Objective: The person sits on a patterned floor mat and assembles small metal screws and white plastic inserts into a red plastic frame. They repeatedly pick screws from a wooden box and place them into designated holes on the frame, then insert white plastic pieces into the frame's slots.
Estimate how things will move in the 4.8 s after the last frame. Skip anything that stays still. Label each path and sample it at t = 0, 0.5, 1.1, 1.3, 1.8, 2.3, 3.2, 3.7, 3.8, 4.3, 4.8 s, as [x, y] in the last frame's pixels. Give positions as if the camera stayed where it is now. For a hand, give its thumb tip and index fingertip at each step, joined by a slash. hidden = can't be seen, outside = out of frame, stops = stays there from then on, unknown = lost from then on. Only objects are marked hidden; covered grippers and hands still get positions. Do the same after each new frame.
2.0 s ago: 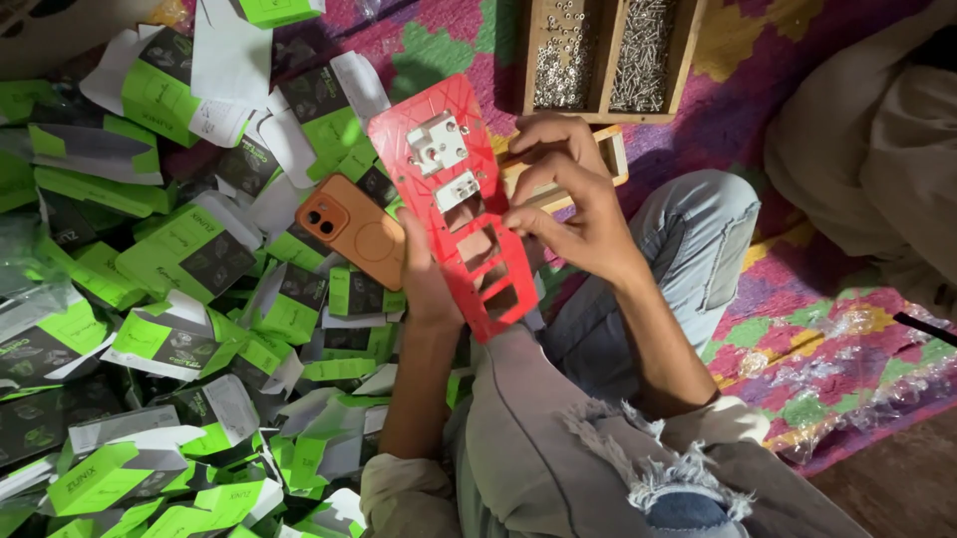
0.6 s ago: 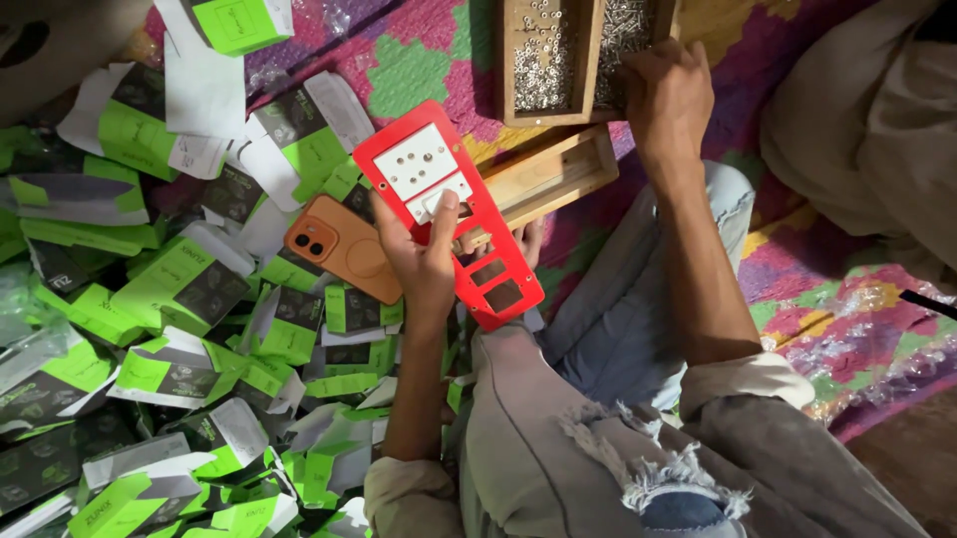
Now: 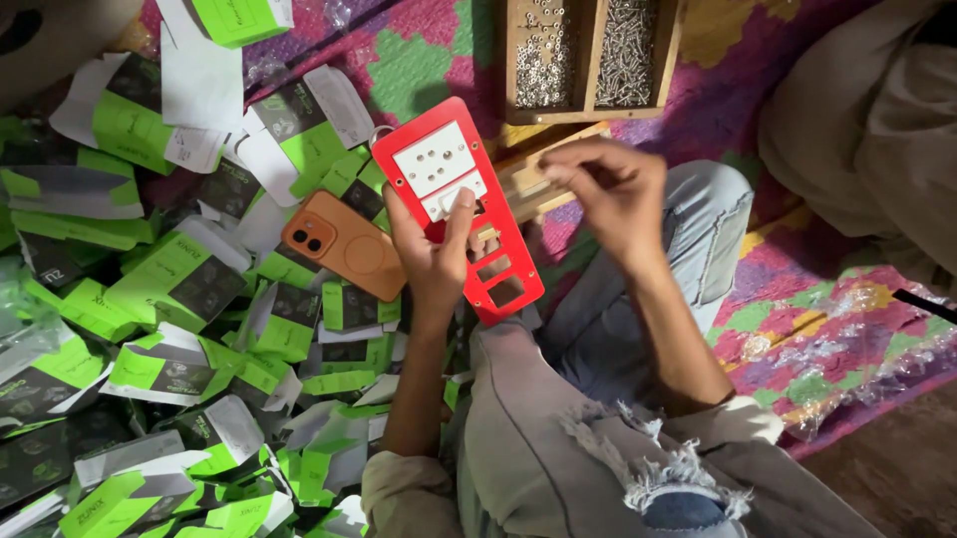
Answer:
red plastic switchboard frame: [458, 211] [460, 214] [462, 212] [465, 210] [469, 204] [466, 207] [454, 171] [448, 194] [447, 194] [465, 196] [476, 193]
small metal screw: [540, 164] [488, 197] [486, 202] [489, 199] [492, 195] hidden hidden hidden hidden hidden hidden
left hand: [464, 195]/[431, 167] [473, 206]/[441, 183] [474, 210]/[447, 187] [476, 214]/[451, 182] [479, 208]/[450, 174] [477, 204]/[451, 180] [474, 218]/[445, 169] [426, 202]/[416, 153] [420, 203]/[420, 154] [442, 219]/[434, 161] [473, 227]/[448, 167]
right hand: [550, 167]/[553, 157] [499, 189]/[499, 187] [493, 202]/[500, 167] [493, 202]/[497, 175] [494, 194]/[497, 174] [491, 189]/[502, 177] [494, 192]/[481, 172] [530, 57]/[512, 39] [526, 54]/[515, 45] [537, 63]/[537, 43] [490, 165]/[511, 155]

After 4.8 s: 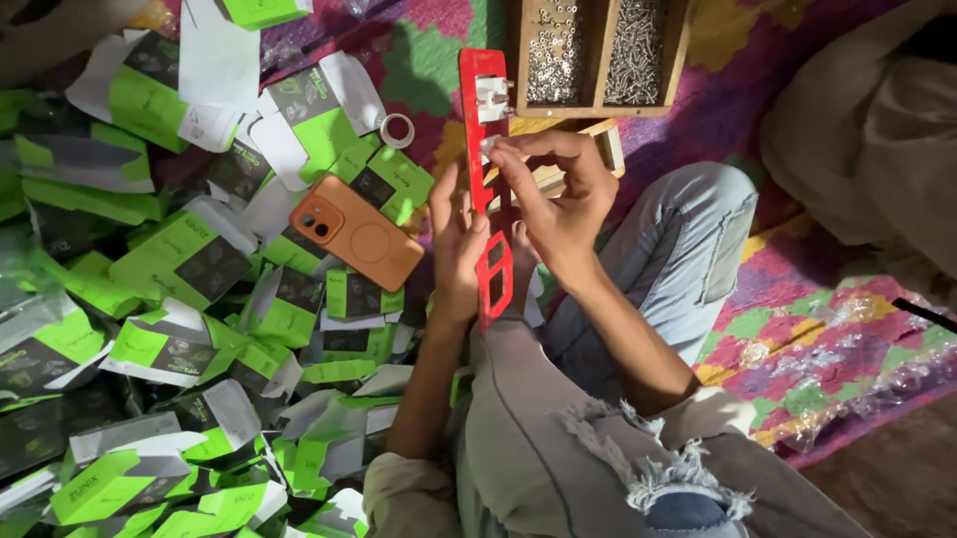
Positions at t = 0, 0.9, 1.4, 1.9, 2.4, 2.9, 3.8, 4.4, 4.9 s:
red plastic switchboard frame: [487, 185] [495, 185] [505, 191] [500, 189] [501, 190] [524, 191] [514, 191] [506, 188] [496, 184]
small metal nut: [495, 146] [495, 153] [503, 169] [499, 166] [503, 168] hidden hidden hidden hidden
left hand: [483, 218]/[460, 158] [497, 223]/[469, 159] [496, 228]/[481, 165] [492, 229]/[476, 167] [495, 230]/[475, 168] [516, 239]/[500, 177] [511, 234]/[490, 175] [506, 230]/[482, 167] [498, 227]/[470, 164]
right hand: [505, 156]/[526, 147] [500, 172]/[525, 179] [514, 170]/[527, 157] [508, 172]/[514, 153] [507, 173]/[515, 150] [539, 124]/[558, 86] [529, 131]/[537, 65] [512, 149]/[519, 82] [500, 150]/[504, 84]

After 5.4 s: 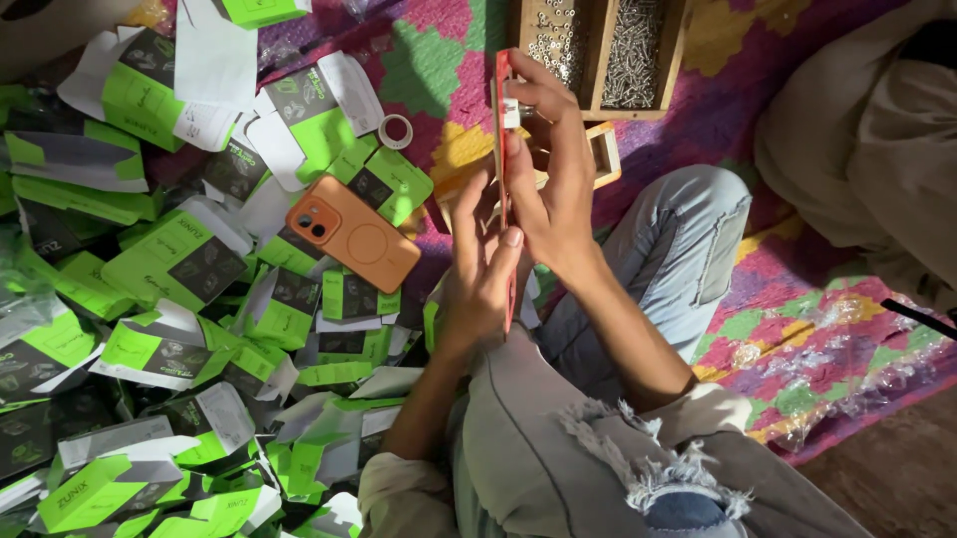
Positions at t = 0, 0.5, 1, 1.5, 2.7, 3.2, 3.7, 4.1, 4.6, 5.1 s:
red plastic switchboard frame: [504, 187] [500, 187] [480, 173] [516, 159] [484, 209] [482, 206] [475, 209] [497, 210] [498, 204] [490, 198]
white plastic switch insert: hidden hidden hidden hidden hidden hidden [637, 29] [546, 187] [541, 205] [513, 208]
left hand: [510, 234]/[485, 173] [511, 231]/[484, 169] [466, 209]/[445, 157] [516, 227]/[497, 170] [464, 198]/[462, 190] [455, 190]/[453, 182] [450, 194]/[452, 188] [467, 199]/[475, 186] [466, 201]/[472, 186] [458, 196]/[462, 174]
right hand: [511, 137]/[514, 88] [512, 150]/[506, 93] [539, 147]/[529, 98] [510, 203]/[511, 143] unknown

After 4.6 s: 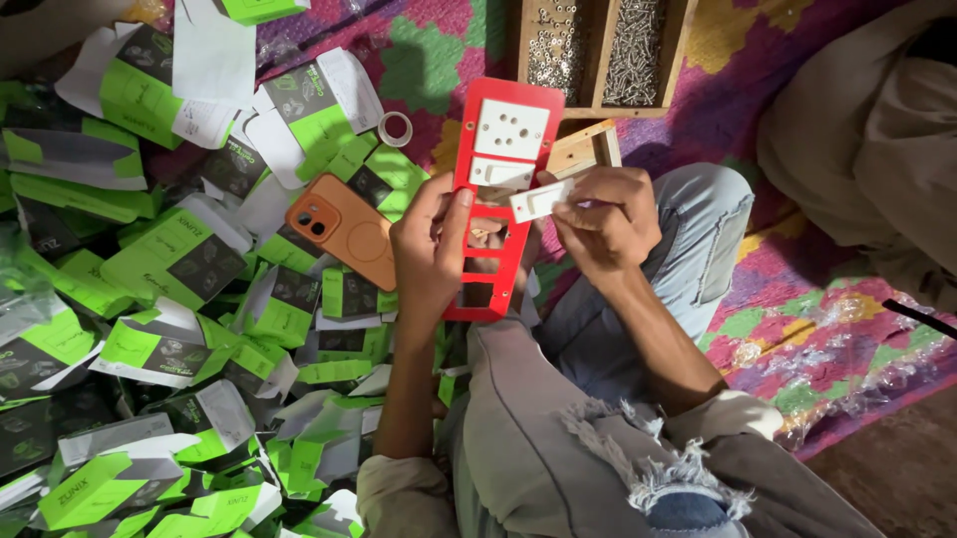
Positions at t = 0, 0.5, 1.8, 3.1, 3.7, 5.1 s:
red plastic switchboard frame: [498, 200] [490, 193] [483, 188] [495, 177] [451, 199] [453, 199]
white plastic switch insert: [541, 200] [513, 204] [489, 193] [508, 186] [453, 201] [462, 210]
left hand: [465, 197]/[471, 181] [458, 192]/[462, 170] [491, 200]/[462, 177] [489, 208]/[477, 196] [455, 194]/[424, 190] [468, 206]/[431, 197]
right hand: [547, 189]/[572, 207] [528, 209]/[537, 203] [524, 202]/[527, 184] [529, 185]/[537, 174] [619, 74]/[628, 58] [621, 95]/[646, 93]

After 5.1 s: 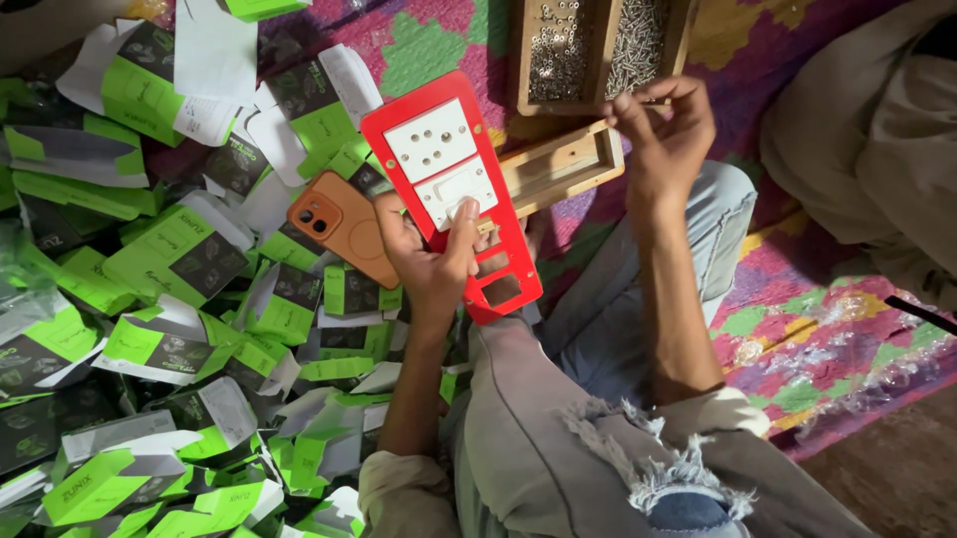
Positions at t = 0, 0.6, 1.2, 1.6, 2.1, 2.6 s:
red plastic switchboard frame: [453, 197] [465, 195] [470, 195] [467, 198] [470, 195] [477, 189]
small metal screw: [610, 105] [505, 201] [501, 203] [501, 205] hidden hidden
left hand: [468, 203]/[431, 194] [486, 210]/[446, 203] [489, 215]/[450, 208] [484, 215]/[447, 202] [488, 214]/[450, 201] [495, 211]/[455, 197]
right hand: [623, 91]/[648, 89] [526, 201]/[531, 193] [509, 199]/[517, 191] [507, 204]/[509, 183] [502, 201]/[503, 179] [502, 194]/[501, 172]

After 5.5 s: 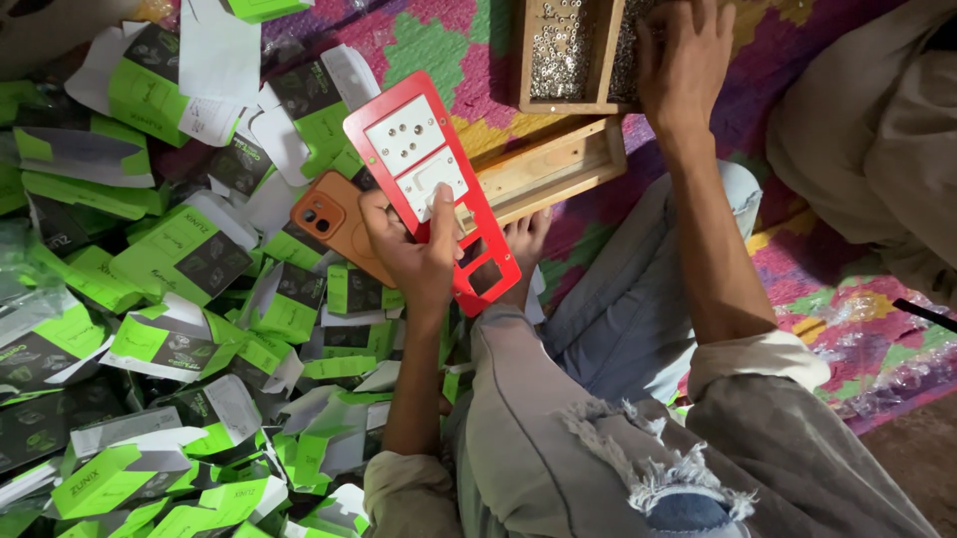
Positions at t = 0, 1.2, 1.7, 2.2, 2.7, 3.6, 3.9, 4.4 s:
red plastic switchboard frame: [434, 194] [454, 190] [458, 187] [454, 192] [453, 189] [472, 195] [489, 221] [491, 220]
white plastic switch insert: [438, 196] [463, 202] [466, 199] [463, 203] [460, 201] [480, 198] [490, 200] [491, 199]
small metal screw: hidden [485, 193] [485, 189] [484, 194] [481, 189] [500, 188] [511, 202] [509, 202]
left hand: [445, 190]/[412, 196] [475, 199]/[442, 194] [482, 201]/[447, 193] [473, 206]/[441, 200] [475, 206]/[443, 197] [493, 191]/[461, 183] [502, 194]/[478, 186] [501, 191]/[483, 180]
right hand: [648, 9]/outside [504, 189]/[501, 180] [493, 183]/[497, 178] [486, 192]/[501, 179] [480, 187]/[492, 176] [516, 183]/[514, 175] [528, 217]/[523, 194] [532, 222]/[519, 193]

